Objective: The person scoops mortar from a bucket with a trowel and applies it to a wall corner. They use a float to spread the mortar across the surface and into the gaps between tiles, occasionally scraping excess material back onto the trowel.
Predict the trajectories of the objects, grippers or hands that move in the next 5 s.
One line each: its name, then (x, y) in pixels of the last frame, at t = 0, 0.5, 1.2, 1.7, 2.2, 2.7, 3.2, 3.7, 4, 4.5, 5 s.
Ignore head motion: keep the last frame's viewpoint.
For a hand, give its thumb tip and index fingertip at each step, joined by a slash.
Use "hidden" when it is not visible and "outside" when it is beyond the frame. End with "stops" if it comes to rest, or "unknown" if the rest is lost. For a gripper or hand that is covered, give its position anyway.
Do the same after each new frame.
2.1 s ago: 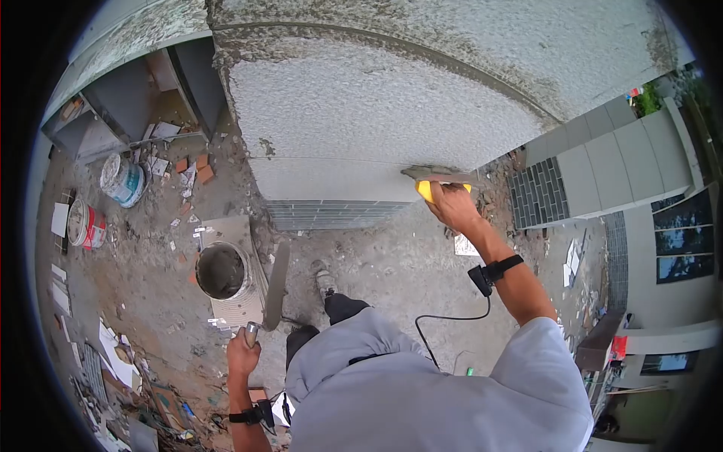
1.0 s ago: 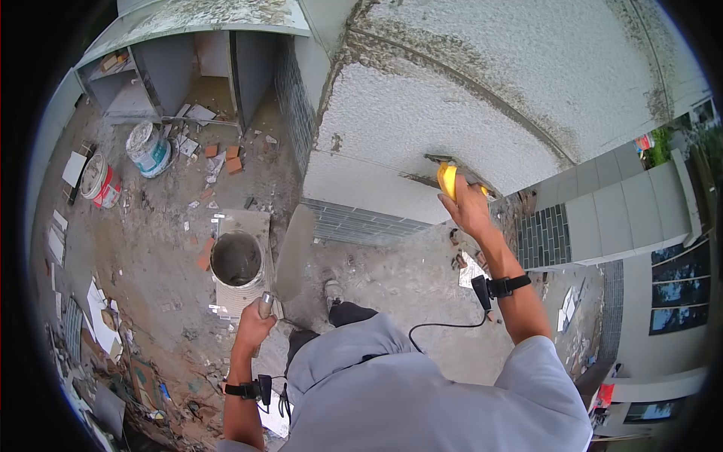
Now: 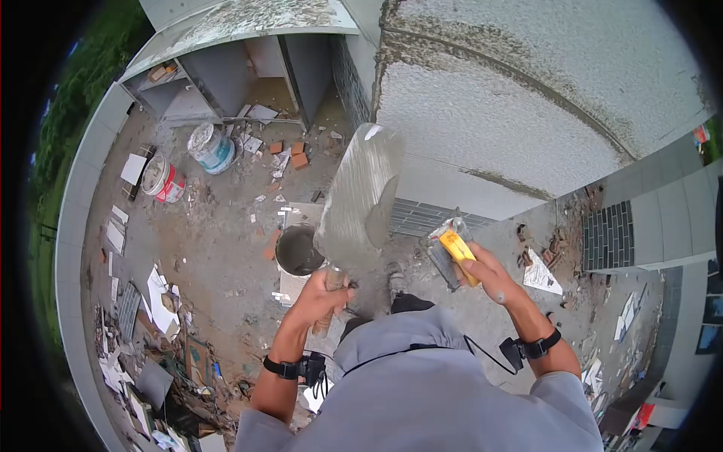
yellow-handled float: (452, 254) (431, 263) (478, 225) (482, 183) (462, 182) (445, 175) (439, 178) (356, 264) (377, 278) (384, 256) (386, 277)
long metal trowel: (357, 209) (383, 224) (383, 276) (319, 273) (324, 270) (325, 278) (315, 284) (324, 253) (295, 230) (341, 238) (362, 219)
left hand: (353, 293)/(345, 288) (345, 292)/(342, 275) (322, 298)/(320, 283) (291, 322)/(286, 314) (292, 319)/(287, 310) (294, 328)/(289, 320) (298, 331)/(293, 324) (323, 326)/(318, 322) (301, 302)/(298, 302) (303, 295)/(293, 288) (315, 270)/(306, 260)
right hand: (458, 264)/(450, 264) (433, 292)/(427, 275) (461, 246)/(457, 225) (468, 201)/(477, 184) (449, 200)/(458, 182) (432, 194)/(442, 176) (423, 199)/(436, 188) (366, 248)/(359, 255) (376, 262)/(377, 260) (393, 224)/(378, 238) (386, 248)/(372, 262)

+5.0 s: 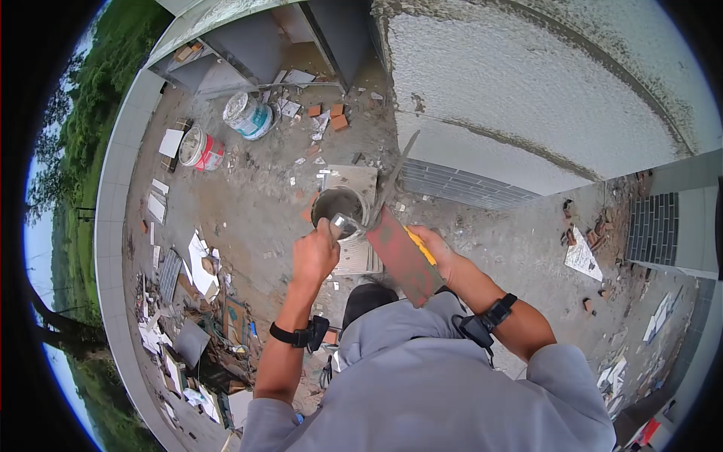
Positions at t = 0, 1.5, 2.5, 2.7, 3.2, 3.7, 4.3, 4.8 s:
yellow-handled float: (404, 255) (436, 149) (498, 198) (557, 209) (539, 186) (417, 150) (405, 148) (407, 142)
long metal trowel: (385, 190) (295, 256) (284, 265) (287, 269) (297, 245) (278, 248) (275, 271) (277, 275)
left hand: (333, 243)/(324, 233) (270, 298)/(263, 291) (269, 312)/(262, 297) (269, 315)/(261, 295) (272, 289)/(267, 274) (256, 294)/(249, 287) (261, 316)/(254, 311) (262, 319)/(254, 312)
right hand: (406, 224)/(391, 239) (431, 154)/(447, 148) (521, 199)/(512, 191) (579, 211)/(572, 202) (564, 188)/(555, 179) (448, 149)/(435, 144) (399, 156)/(418, 146) (399, 148)/(417, 139)

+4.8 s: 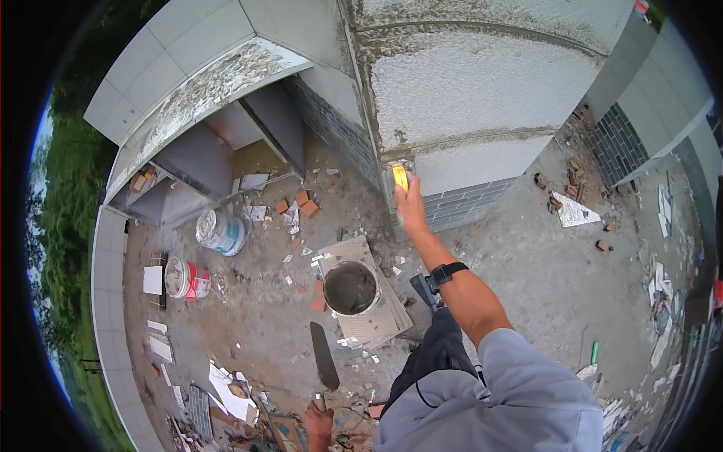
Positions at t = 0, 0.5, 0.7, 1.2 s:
yellow-handled float: (400, 180) (426, 168) (466, 161) (559, 149)
long metal trowel: (325, 362) (331, 357) (337, 351) (400, 309)
left hand: (331, 410)/(318, 408) (335, 406)/(324, 403) (342, 401)/(330, 399) (395, 368)/(381, 364)
right hand: (396, 187)/(406, 174) (406, 183)/(406, 171) (445, 174)/(444, 164) (545, 156)/(546, 147)

